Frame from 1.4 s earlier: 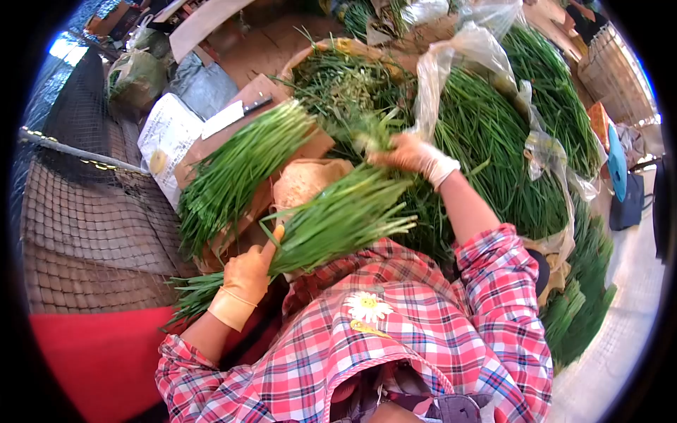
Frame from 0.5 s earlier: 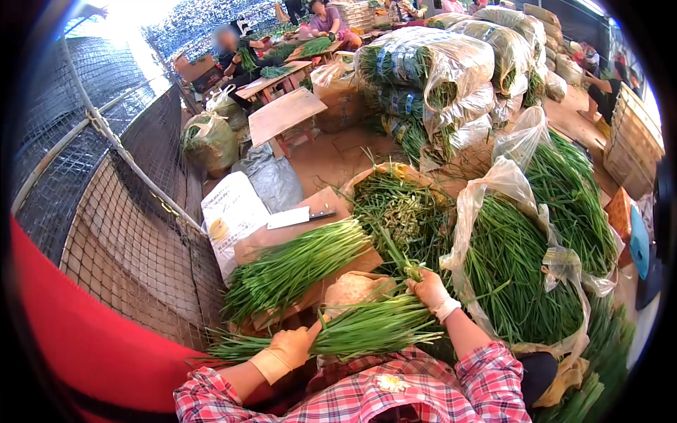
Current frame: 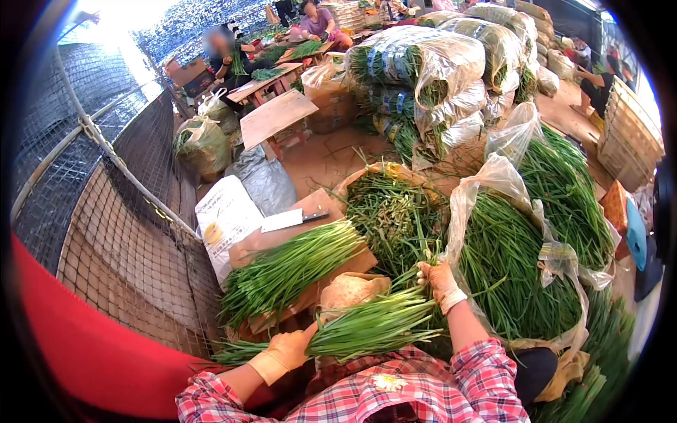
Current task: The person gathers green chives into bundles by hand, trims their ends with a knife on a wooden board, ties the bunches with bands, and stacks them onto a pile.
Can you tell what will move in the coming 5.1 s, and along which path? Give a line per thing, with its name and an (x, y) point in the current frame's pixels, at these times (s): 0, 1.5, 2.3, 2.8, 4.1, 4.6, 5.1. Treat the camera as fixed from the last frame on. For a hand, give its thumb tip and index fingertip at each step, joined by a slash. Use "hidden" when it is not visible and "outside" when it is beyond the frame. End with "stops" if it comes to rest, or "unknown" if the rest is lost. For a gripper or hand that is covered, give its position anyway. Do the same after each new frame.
large bunch of green chives: (358, 329) (350, 307) (366, 277) (353, 284) (325, 312) (340, 321) (344, 319)
left hand: (310, 354)/(318, 320) (332, 371)/(336, 340) (355, 348)/(361, 335) (339, 355)/(346, 337) (306, 360)/(314, 353) (317, 373)/(319, 357) (315, 371)/(314, 354)
right hand: (419, 262)/(421, 261) (415, 378)/(406, 369) (428, 297)/(388, 287) (409, 294)/(410, 259) (418, 331)/(433, 344) (440, 293)/(443, 300) (398, 311)/(403, 320)

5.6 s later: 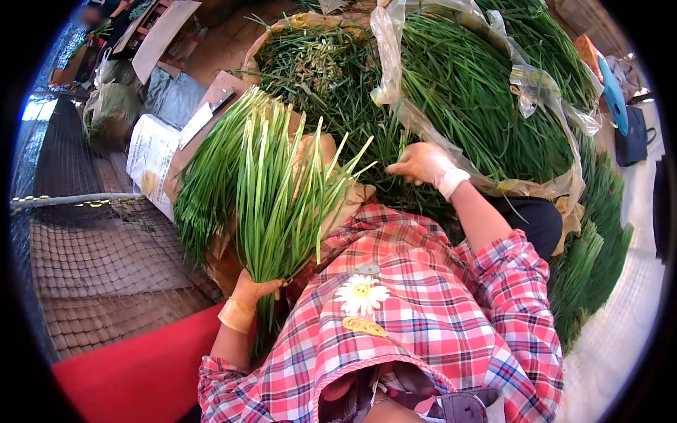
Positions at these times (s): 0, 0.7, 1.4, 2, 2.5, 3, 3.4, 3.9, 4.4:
large bunch of green chives: (275, 211) (279, 210) (332, 184) (340, 158) (297, 159) (314, 178) (313, 181) (307, 196) (296, 208)
left hand: (281, 279)/(281, 272) (285, 281)/(284, 271) (303, 272)/(295, 231) (348, 281)/(356, 204) (306, 252)/(313, 232) (307, 265)/(308, 244) (303, 278)/(309, 250) (293, 281)/(296, 257) (281, 289)/(280, 256)
right hand: (396, 171)/(406, 168) (377, 162)/(381, 152) (360, 154)/(324, 151) (356, 123)/(329, 122) (381, 170)/(369, 162) (362, 92)/(358, 65) (347, 118)/(333, 93) (363, 78)/(369, 73) (308, 133)/(306, 132)

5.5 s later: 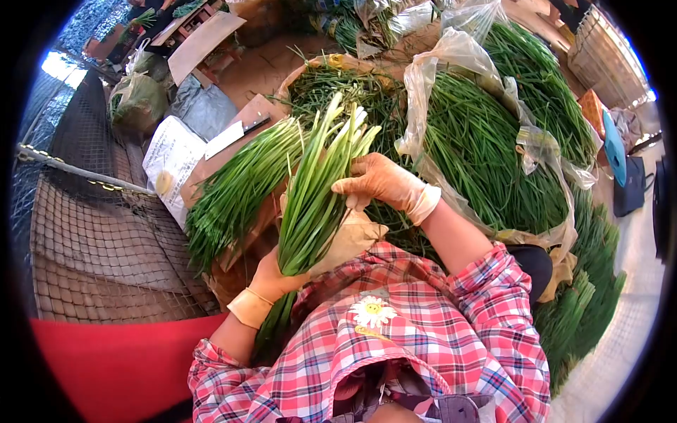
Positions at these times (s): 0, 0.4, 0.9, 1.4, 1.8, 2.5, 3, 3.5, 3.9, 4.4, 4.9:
large bunch of green chives: (312, 206) (324, 210) (293, 205) (313, 205) (283, 196) (327, 204) (301, 207) (318, 208) (318, 207) (293, 197) (341, 186)
left hand: (310, 275)/(303, 244) (316, 279)/(313, 245) (292, 283)/(300, 261) (311, 280)/(312, 248) (282, 277)/(292, 251) (334, 268)/(335, 228) (304, 276)/(309, 243) (317, 276)/(313, 244) (316, 272)/(309, 239) (297, 276)/(305, 241) (328, 274)/(308, 215)
right hand: (336, 187)/(335, 186) (371, 149)/(370, 157) (428, 199)/(434, 191) (401, 134)/(398, 135) (401, 221)/(403, 217) (365, 159)/(377, 167) (402, 147)/(421, 150) (374, 125)/(374, 140) (382, 155)/(388, 162) (378, 244)/(369, 220) (352, 175)/(341, 163)

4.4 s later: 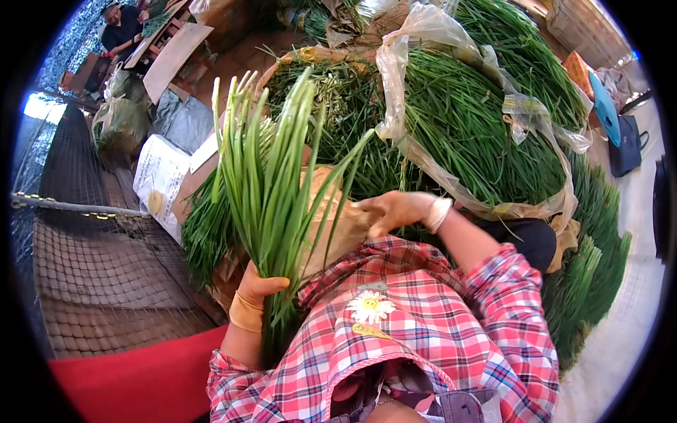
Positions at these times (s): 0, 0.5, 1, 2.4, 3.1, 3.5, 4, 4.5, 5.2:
large bunch of green chives: (273, 201) (323, 182) (265, 195) (191, 191) (157, 174) (204, 174) (169, 180) stops
left hand: (287, 282)/(293, 244) (317, 277)/(291, 217) (285, 268)/(296, 246) (219, 262)/(235, 230) (183, 247)/(177, 205) (220, 213)/(213, 186) (259, 198)/(228, 158) (249, 191)/(237, 158) (245, 187)/(224, 153)
right hand: (368, 237)/(358, 212) (326, 171)/(315, 160) (317, 147)/(306, 145) (319, 152)/(315, 145) (215, 150)/(203, 142) (260, 144)/(264, 149) (266, 142)/(271, 145) (233, 152)/(236, 149) (283, 102)/(296, 77)

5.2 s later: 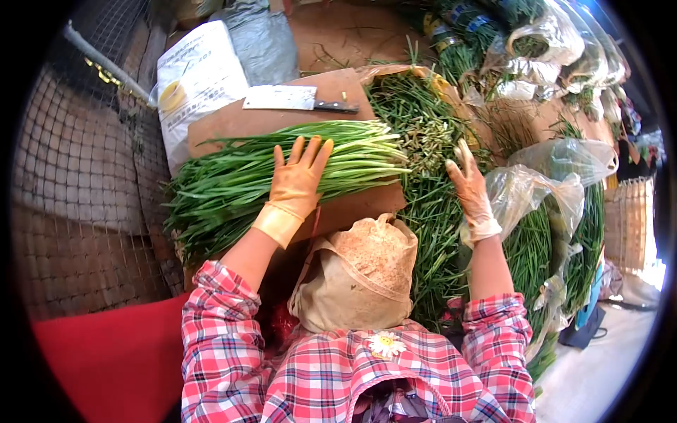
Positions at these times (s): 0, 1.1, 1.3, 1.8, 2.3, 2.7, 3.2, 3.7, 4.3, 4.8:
small bunch of green chives: hidden hidden hidden (504, 260) (524, 288) (534, 313) (454, 294) (494, 291) (504, 300) (520, 311)
left hand: (319, 192)/(329, 141) (332, 209)/(346, 154) (336, 207)/(348, 159) (386, 232)/(418, 192) (537, 285)/(536, 265) (549, 314)/(555, 293) (481, 277)/(490, 243) (530, 246)/(516, 226) (521, 240)/(525, 241) (555, 232)/(549, 235)
right hand: (447, 163)/(465, 140) (497, 264)/(514, 248) (481, 254)/(508, 235) (497, 270)/(516, 246) (516, 304)/(534, 287) (600, 309)/(601, 269) unknown

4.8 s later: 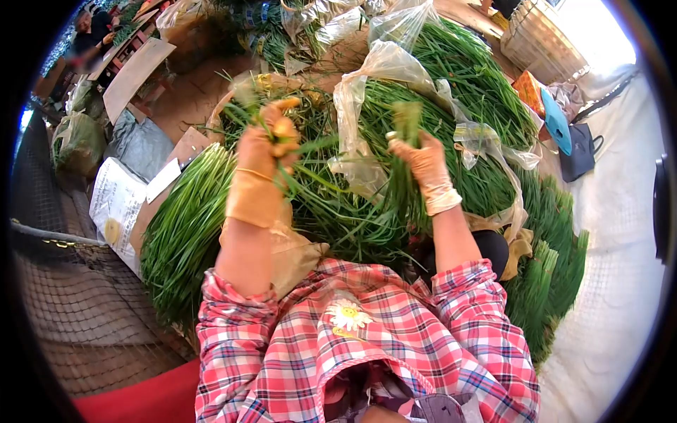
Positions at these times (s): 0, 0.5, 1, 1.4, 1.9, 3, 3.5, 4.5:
small bunch of green chives: (405, 180) (446, 172) (334, 178) (290, 175) (254, 243) (265, 252) (231, 255) (254, 254)
left hand: (273, 102)/(296, 105) (340, 155)/(314, 121) (352, 215)/(355, 183) (292, 233)/(292, 190) (252, 290)/(261, 266) (249, 279)/(246, 234) (215, 279)/(203, 236) (250, 288)/(258, 299)
right hand: (391, 143)/(396, 133) (491, 99)/(457, 80) (378, 110)/(390, 97) (336, 136)/(334, 133) (369, 168)/(369, 158) (303, 207)/(305, 197) (364, 221)/(367, 217) (329, 218)/(328, 222)

